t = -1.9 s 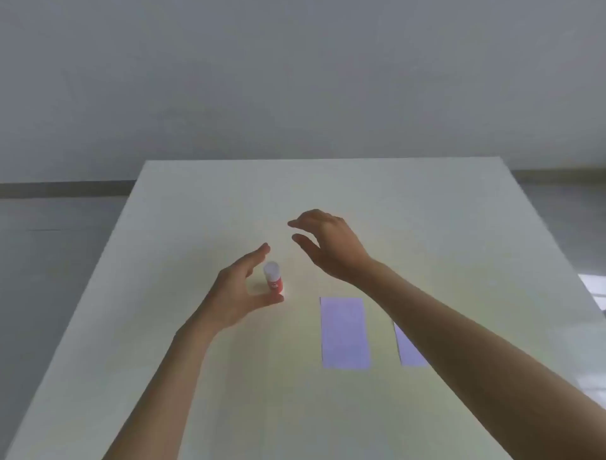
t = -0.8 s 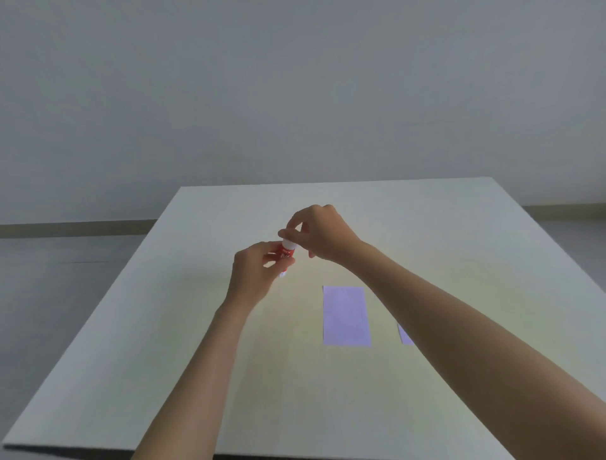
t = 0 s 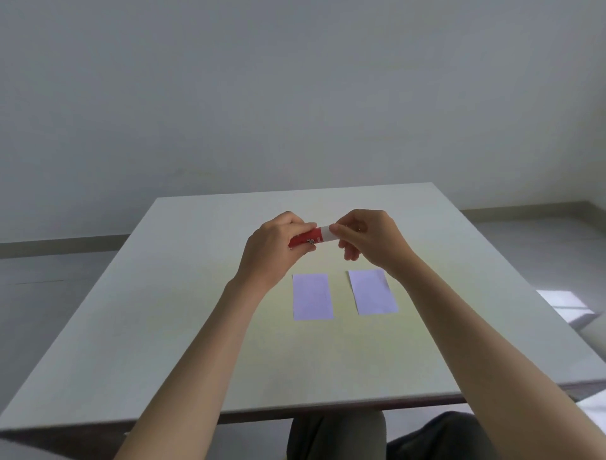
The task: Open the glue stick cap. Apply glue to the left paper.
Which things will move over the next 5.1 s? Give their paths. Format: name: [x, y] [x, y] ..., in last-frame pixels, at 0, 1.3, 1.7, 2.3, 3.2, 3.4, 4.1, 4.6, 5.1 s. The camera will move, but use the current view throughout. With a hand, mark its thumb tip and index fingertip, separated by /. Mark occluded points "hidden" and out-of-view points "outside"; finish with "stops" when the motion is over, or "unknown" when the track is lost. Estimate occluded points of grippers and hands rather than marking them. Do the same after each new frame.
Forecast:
red and white glue stick: [305, 237] [306, 231] [307, 242] [315, 238] [338, 248] [338, 259] [318, 264] [327, 262] [307, 279]
white glue stick cap: [329, 233] [399, 232] [409, 260] stops
left hand: [312, 245]/[315, 223] [312, 239]/[310, 228] [310, 245]/[311, 241] [313, 246]/[312, 234] [302, 310]/[305, 278] [303, 311]/[303, 277] [304, 311]/[303, 277] [304, 311]/[301, 275] [305, 310]/[303, 273]
right hand: [333, 227]/[335, 234] [400, 231]/[399, 224] [412, 263]/[410, 253] [326, 248]/[318, 251] [349, 255]/[345, 254] [348, 258]/[344, 260] [322, 261]/[324, 267] [328, 264]/[333, 269] [309, 278]/[312, 283]

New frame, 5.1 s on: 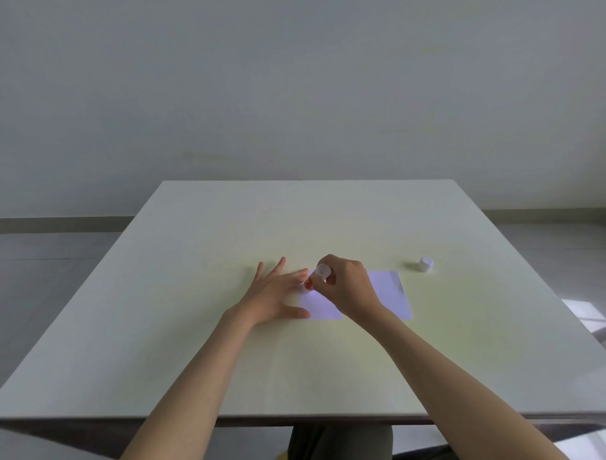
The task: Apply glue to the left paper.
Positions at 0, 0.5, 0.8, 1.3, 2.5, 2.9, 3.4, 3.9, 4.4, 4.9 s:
red and white glue stick: [316, 278] [323, 292] [344, 287] [339, 278] [334, 269] [342, 260] [336, 273] [343, 292] [323, 278] [337, 285]
right hand: [319, 277]/[322, 283] [328, 290]/[331, 298] [344, 288]/[351, 289] [339, 274]/[346, 277] [336, 266]/[340, 270] [343, 260]/[348, 263] [336, 272]/[341, 272] [339, 292]/[347, 296] [321, 278]/[330, 281] [336, 282]/[341, 285]

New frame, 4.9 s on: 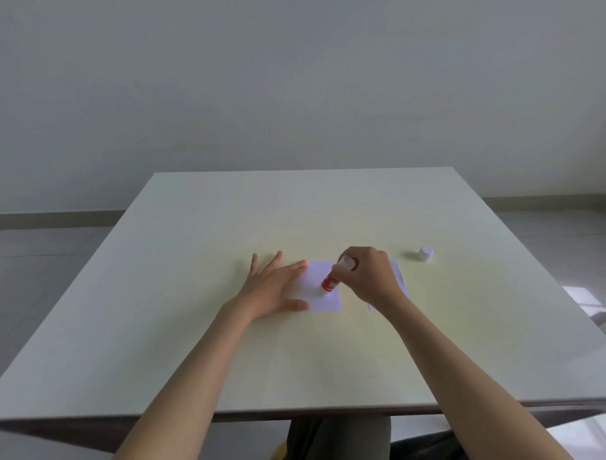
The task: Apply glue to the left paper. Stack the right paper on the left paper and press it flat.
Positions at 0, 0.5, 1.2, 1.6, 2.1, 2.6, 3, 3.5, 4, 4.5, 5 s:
red and white glue stick: [336, 276] [322, 252] [354, 253] [360, 243] [348, 252] [308, 236] [255, 229] [259, 238] stops
pale purple paper sheet: [397, 282] [397, 282] [397, 282] [397, 282] [397, 282] [397, 282] [397, 282] [389, 282] [389, 285] [353, 254] [321, 254]
left hand: [310, 303]/[306, 260] [308, 302]/[306, 260] [309, 303]/[306, 263] [309, 300]/[304, 264] [315, 269]/[312, 244] [308, 236]/[309, 236] [254, 228]/[258, 231] [259, 239]/[262, 240] [263, 242]/[254, 229] [312, 245]/[316, 248] [296, 256]/[298, 257]
right hand: [335, 273]/[340, 276] [323, 249]/[326, 253] [360, 245]/[360, 249] [375, 243]/[369, 244] [358, 254]/[358, 260] [342, 252]/[332, 258] [405, 258]/[407, 252] [385, 273]/[397, 258] [408, 265]/[400, 265] [373, 231]/[371, 230] [344, 252]/[341, 258]

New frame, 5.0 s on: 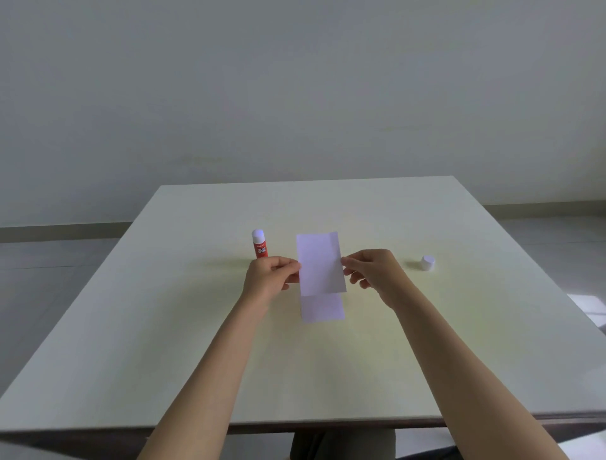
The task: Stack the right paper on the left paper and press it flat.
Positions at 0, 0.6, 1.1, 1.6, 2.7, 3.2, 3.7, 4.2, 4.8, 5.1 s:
pale purple paper sheet: [321, 264] [318, 289] [320, 292] stops
left hand: [298, 266]/[300, 267] [297, 290]/[298, 295] [295, 294]/[295, 299] [293, 297]/[292, 295] [307, 312]/[312, 278] [305, 311]/[309, 275] [306, 312]/[309, 275] [310, 312]/[309, 274] [312, 312]/[309, 274] [306, 313]/[308, 275]
right hand: [345, 262]/[343, 267] [340, 290]/[343, 295] [346, 292]/[345, 296] [347, 293]/[346, 296] [340, 288]/[323, 280] [340, 298]/[323, 289] [358, 298]/[337, 289] [335, 331]/[318, 329] [334, 326]/[316, 327] [356, 324]/[335, 319]

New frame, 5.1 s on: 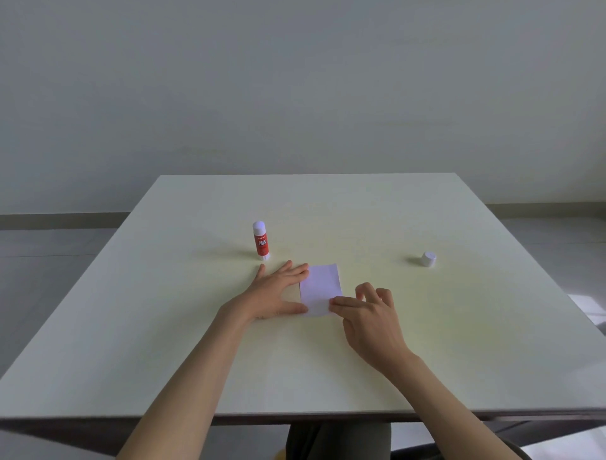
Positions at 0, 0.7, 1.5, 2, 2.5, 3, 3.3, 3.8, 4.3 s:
right hand: [356, 319]/[335, 313] [350, 279]/[337, 285] [352, 291]/[337, 294] [364, 313]/[348, 314] [334, 327]/[316, 327] [363, 300]/[348, 301] [348, 294]/[338, 298] [349, 290]/[338, 296] [361, 318]/[347, 320]

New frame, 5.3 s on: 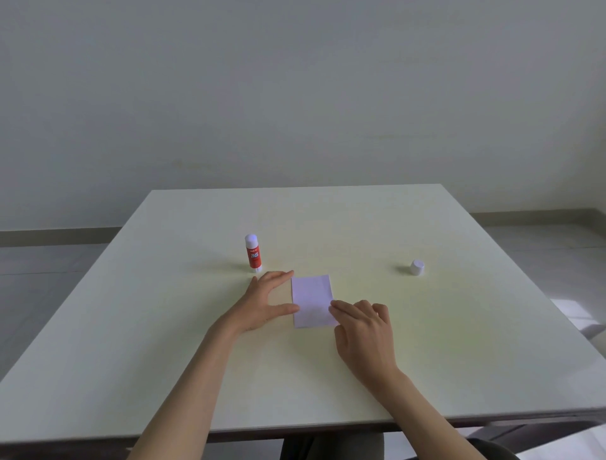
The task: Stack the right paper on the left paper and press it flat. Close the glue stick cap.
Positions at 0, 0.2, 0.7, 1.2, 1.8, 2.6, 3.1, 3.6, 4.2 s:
red and white glue stick: [254, 254] [254, 254] [254, 254] [254, 250] [289, 237] [295, 246] [290, 246] [291, 250] [258, 239]
white glue stick cap: [417, 267] [417, 267] hidden hidden [320, 231] [312, 242] [310, 237] [311, 239] [255, 224]
left hand: [296, 305]/[294, 272] [265, 267]/[266, 260] [264, 262]/[258, 254] [256, 254]/[259, 260] [287, 244]/[288, 228] [292, 252]/[294, 236] [289, 253]/[291, 238] [290, 255]/[293, 241] [259, 245]/[259, 241]
right hand: [349, 327]/[334, 315] [376, 291]/[365, 271] [408, 273]/[402, 256] [415, 274]/[402, 256] [323, 236]/[321, 222] [313, 232]/[318, 224] [304, 246]/[311, 226] [302, 232]/[319, 244] [340, 256]/[351, 279]

